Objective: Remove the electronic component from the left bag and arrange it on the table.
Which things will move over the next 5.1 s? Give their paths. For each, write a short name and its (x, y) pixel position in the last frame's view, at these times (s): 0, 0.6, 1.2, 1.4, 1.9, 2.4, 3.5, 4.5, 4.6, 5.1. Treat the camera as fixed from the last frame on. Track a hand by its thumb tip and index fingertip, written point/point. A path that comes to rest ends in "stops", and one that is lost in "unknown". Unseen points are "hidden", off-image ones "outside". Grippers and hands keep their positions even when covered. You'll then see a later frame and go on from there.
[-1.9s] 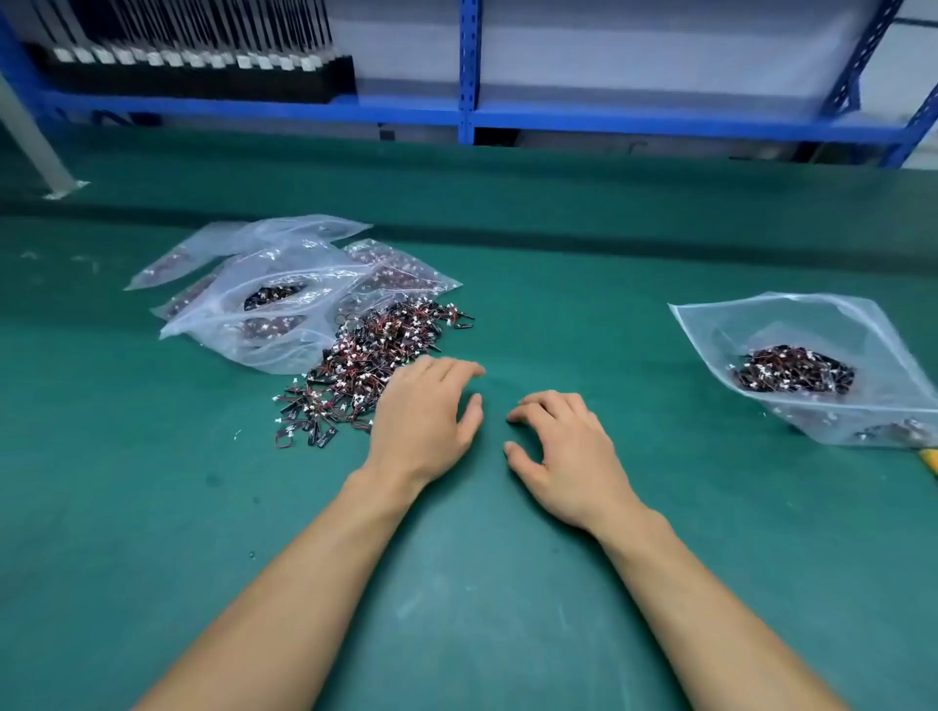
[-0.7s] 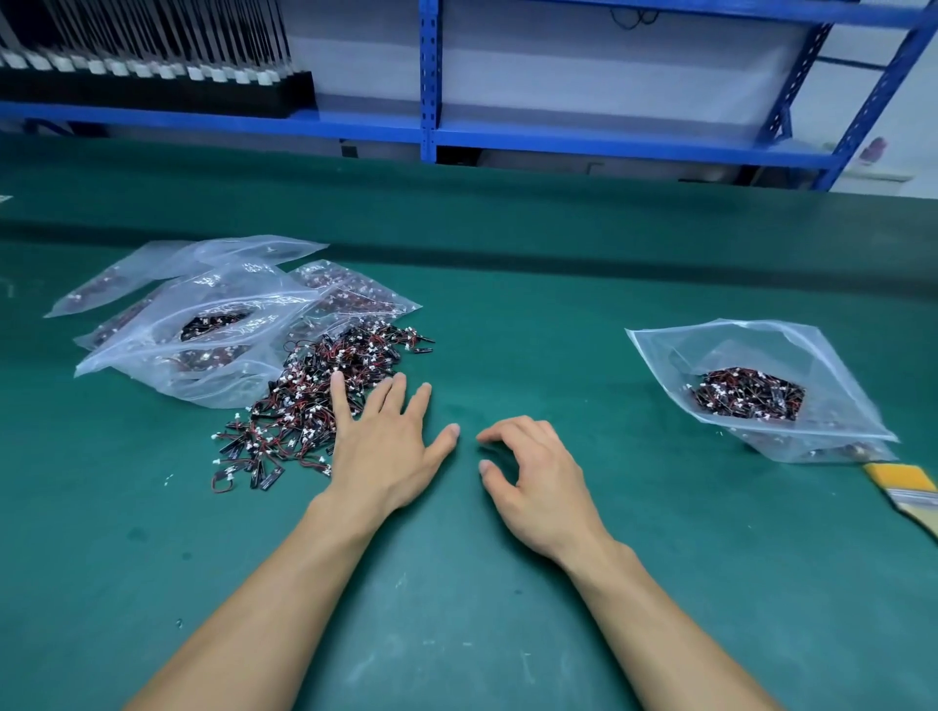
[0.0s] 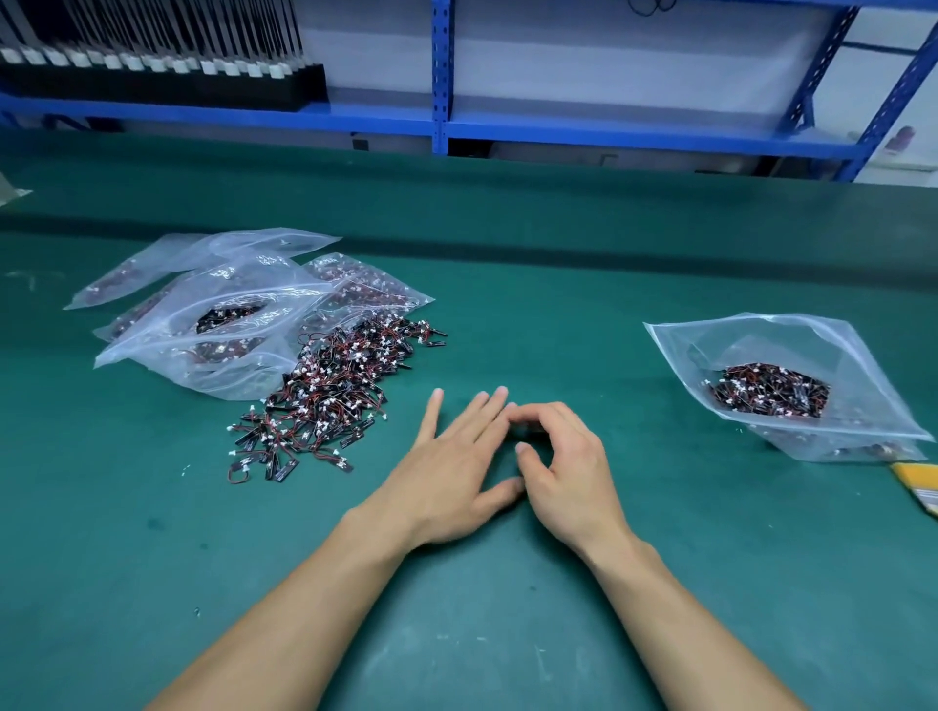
small black circuit board with red wire: hidden (482, 413) (482, 413) (482, 416) hidden hidden hidden hidden hidden (571, 434)
small black circuit board with red wire: hidden hidden hidden hidden (492, 405) (489, 402) (490, 402) (542, 427) stops
small black circuit board with red wire: hidden hidden hidden hidden hidden hidden hidden (434, 412) (437, 408) (509, 437)
left hand: (520, 474)/(513, 397) (458, 419)/(433, 370) (462, 435)/(452, 388) (468, 438)/(461, 394) (488, 456)/(484, 406) (497, 452)/(494, 392) (470, 423)/(424, 371) (424, 438)/(438, 380) (422, 437)/(445, 399) (489, 446)/(525, 415)
right hand: (526, 451)/(508, 424) (521, 449)/(498, 417) (494, 450)/(499, 419) (486, 454)/(480, 410) (512, 439)/(510, 401) (532, 441)/(542, 417) (484, 452)/(489, 408) (553, 442)/(560, 442) (562, 448)/(562, 428) (588, 448)/(573, 423)

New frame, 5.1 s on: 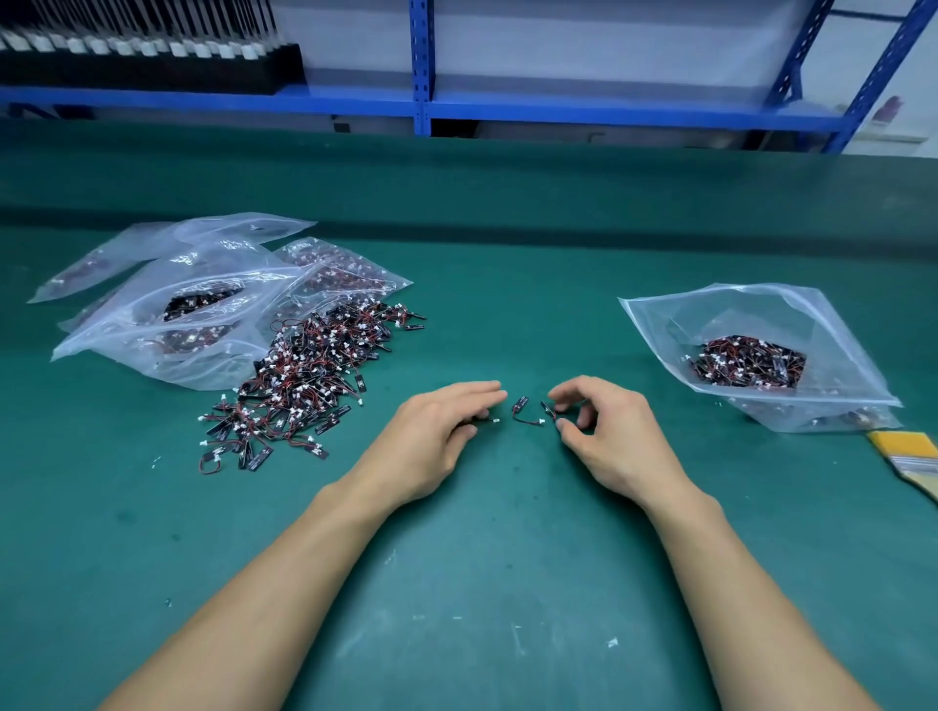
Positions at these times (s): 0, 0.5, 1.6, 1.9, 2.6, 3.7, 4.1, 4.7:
small black circuit board with red wire: hidden hidden hidden hidden (446, 400) (444, 379) stops
small black circuit board with red wire: hidden hidden hidden hidden (446, 405) (449, 425) (451, 424) (469, 408)
left hand: (467, 427)/(502, 395) (430, 393)/(391, 354) (432, 402)/(401, 362) (461, 424)/(453, 399) (427, 418)/(455, 369) (423, 402)/(432, 356) (437, 426)/(447, 415) (464, 418)/(471, 394)
right hand: (567, 426)/(552, 402) (556, 414)/(551, 393) (554, 413)/(549, 396) (553, 413)/(546, 395) (591, 417)/(556, 391) (594, 411)/(561, 390) (571, 416)/(552, 392) (558, 422)/(542, 406)

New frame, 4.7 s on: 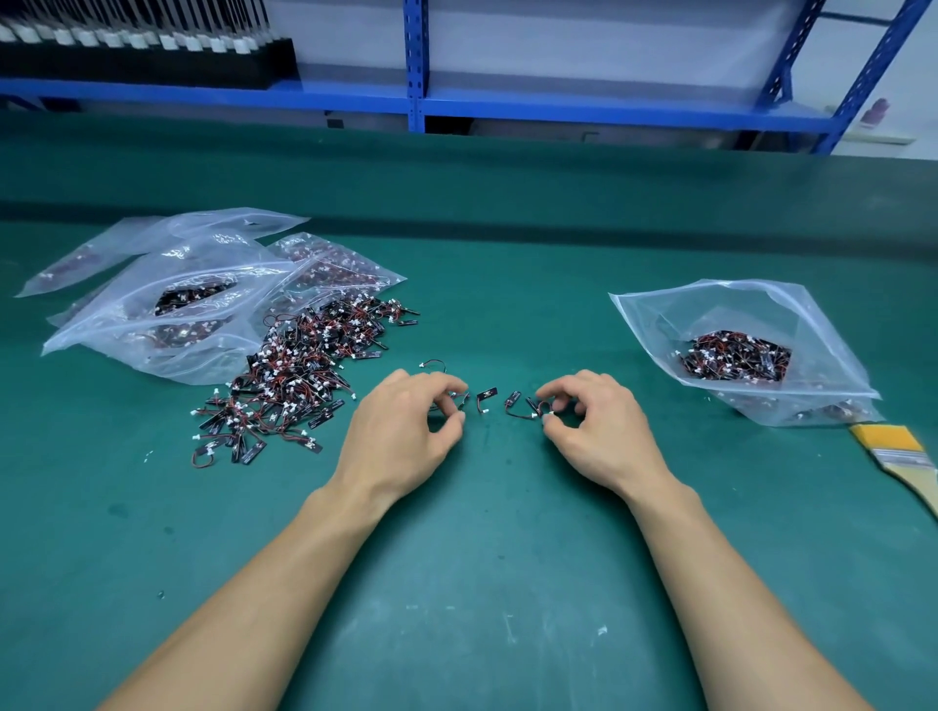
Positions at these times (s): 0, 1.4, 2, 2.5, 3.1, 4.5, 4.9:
small black circuit board with red wire: (538, 406) (557, 416) (555, 410) stops
small black circuit board with red wire: (435, 365) hidden (434, 369) (423, 382) stops
small black circuit board with red wire: hidden hidden (441, 405) (436, 412) hidden (425, 462) (425, 462)
small black circuit board with red wire: hidden hidden hidden hidden hidden (380, 311) (396, 349)
left hand: (457, 412)/(463, 388) (455, 426)/(457, 407) (433, 414)/(436, 380) (418, 410)/(421, 410) (428, 472)/(422, 461) (364, 306)/(368, 303) (388, 334)/(392, 320)
right hand: (549, 416)/(534, 401) (530, 407)/(522, 403) (560, 396)/(550, 383) (571, 387)/(563, 372) (574, 378)/(566, 373) (554, 379)/(547, 381) (555, 380)/(546, 383)

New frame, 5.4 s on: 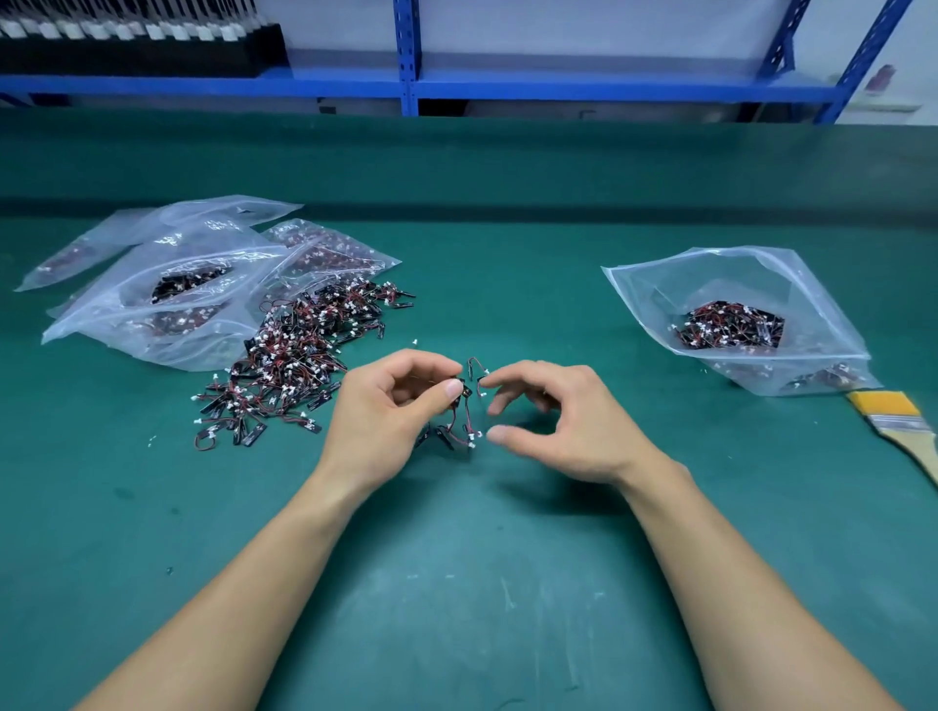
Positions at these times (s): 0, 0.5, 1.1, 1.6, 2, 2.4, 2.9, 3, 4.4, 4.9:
small black circuit board with red wire: (463, 396) (452, 403) (470, 416) (473, 417) (461, 404) (466, 398) (467, 399) (472, 401) (457, 447) (457, 447)
small black circuit board with red wire: (451, 434) (441, 438) (472, 450) (489, 453) (498, 427) (515, 395) (493, 425) (489, 432) (498, 452) (498, 452)
small black circuit board with red wire: hidden (515, 436) (553, 475) stops
left hand: (457, 386)/(459, 372) (451, 384)/(448, 349) (464, 398)/(461, 376) (466, 401)/(462, 382) (453, 392)/(445, 378) (458, 387)/(448, 373) (457, 389)/(447, 375) (462, 390)/(453, 378) (431, 440)/(431, 421) (429, 413)/(427, 403)
right hand: (492, 431)/(483, 386) (507, 435)/(494, 408) (536, 507)/(532, 460) (494, 452)/(499, 447) (516, 437)/(524, 436) (512, 368)/(525, 388) (493, 441)/(522, 387) (489, 455)/(522, 394) (500, 406)/(523, 428) (530, 418)/(540, 417)

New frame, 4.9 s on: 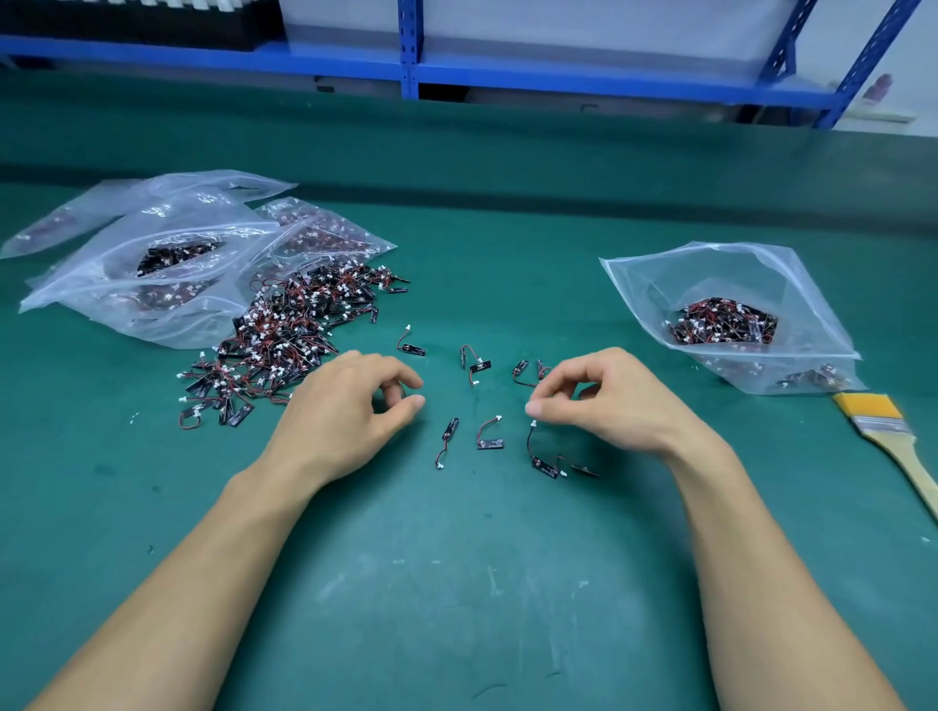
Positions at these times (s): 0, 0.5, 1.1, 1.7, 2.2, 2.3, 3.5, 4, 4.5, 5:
small black circuit board with red wire: (448, 434) (438, 435) (430, 421) stops
small black circuit board with red wire: (542, 463) (534, 433) stops
small black circuit board with red wire: (577, 469) (577, 469) (567, 465) (572, 429) stops
left hand: (421, 399)/(420, 389) (446, 432)/(447, 426) (415, 387)/(422, 383) (374, 364)/(404, 333) (395, 387)/(419, 340) (394, 387)/(420, 339) (412, 387)/(419, 333) (372, 397)/(407, 335) (381, 389)/(398, 334) (394, 373)/(403, 338)
right hand: (523, 408)/(533, 407) (525, 404)/(535, 406) (570, 467)/(569, 451) (575, 384)/(543, 349) (580, 388)/(543, 351) (583, 388)/(545, 353) (581, 366)/(558, 359) (577, 366)/(559, 359) (581, 363)/(566, 356) (581, 361)/(568, 358)

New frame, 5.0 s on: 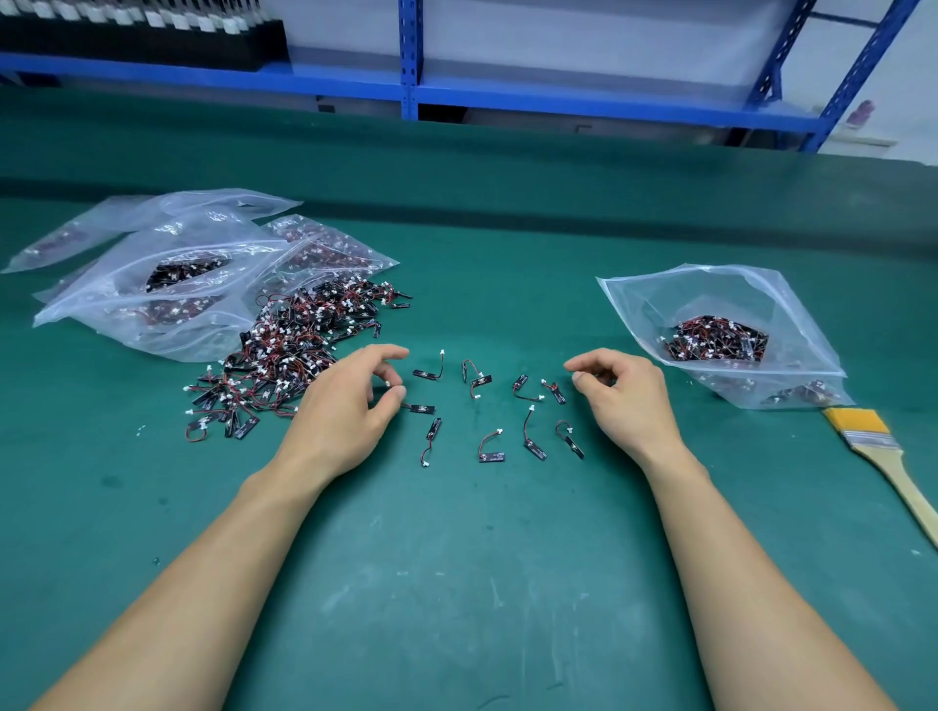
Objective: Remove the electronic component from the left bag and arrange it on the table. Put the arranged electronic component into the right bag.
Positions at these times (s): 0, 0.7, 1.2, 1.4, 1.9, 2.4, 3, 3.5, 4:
small black circuit board with red wire: (554, 391) (554, 391) (554, 391) (554, 391) (554, 391) (554, 391) (554, 391) (554, 391) (540, 408)
small black circuit board with red wire: (520, 384) (520, 384) (520, 384) (520, 384) (520, 384) (520, 384) (520, 384) (520, 384) (537, 408)
small black circuit board with red wire: (482, 381) (482, 381) (482, 381) (482, 381) (482, 381) (482, 381) (482, 381) (513, 395) (542, 408)
small black circuit board with red wire: (427, 372) (427, 372) (427, 372) (427, 372) (427, 372) (427, 372) (427, 372) (485, 390) (543, 408)
small black circuit board with red wire: (466, 371) (466, 371) (466, 371) (466, 371) (466, 371) (466, 371) (466, 371) (505, 390) (542, 408)
small black circuit board with red wire: (418, 408) (397, 406) (399, 421) (400, 422) (400, 422) (400, 422) (400, 422) (472, 415) (542, 408)
small black circuit board with red wire: (432, 434) (432, 434) (432, 434) (432, 434) (432, 434) (432, 434) (432, 434) (489, 421) (542, 408)
small black circuit board with red wire: (491, 454) (491, 454) (491, 454) (491, 454) (491, 454) (491, 454) (491, 454) (490, 433) (539, 408)
small black circuit board with red wire: (533, 446) (533, 446) (533, 446) (533, 446) (533, 446) (533, 446) (533, 446) (533, 446) (551, 409)
small black circuit board with red wire: (572, 443) (572, 443) (572, 443) (572, 443) (572, 443) (572, 443) (572, 443) (572, 443) (544, 408)
left hand: (397, 387)/(406, 352) (384, 380)/(406, 351) (400, 396)/(423, 367) (392, 389)/(416, 357) (346, 384)/(391, 352) (347, 383)/(393, 352) (386, 374)/(405, 353) (545, 451)/(499, 353) (563, 427)/(565, 399)

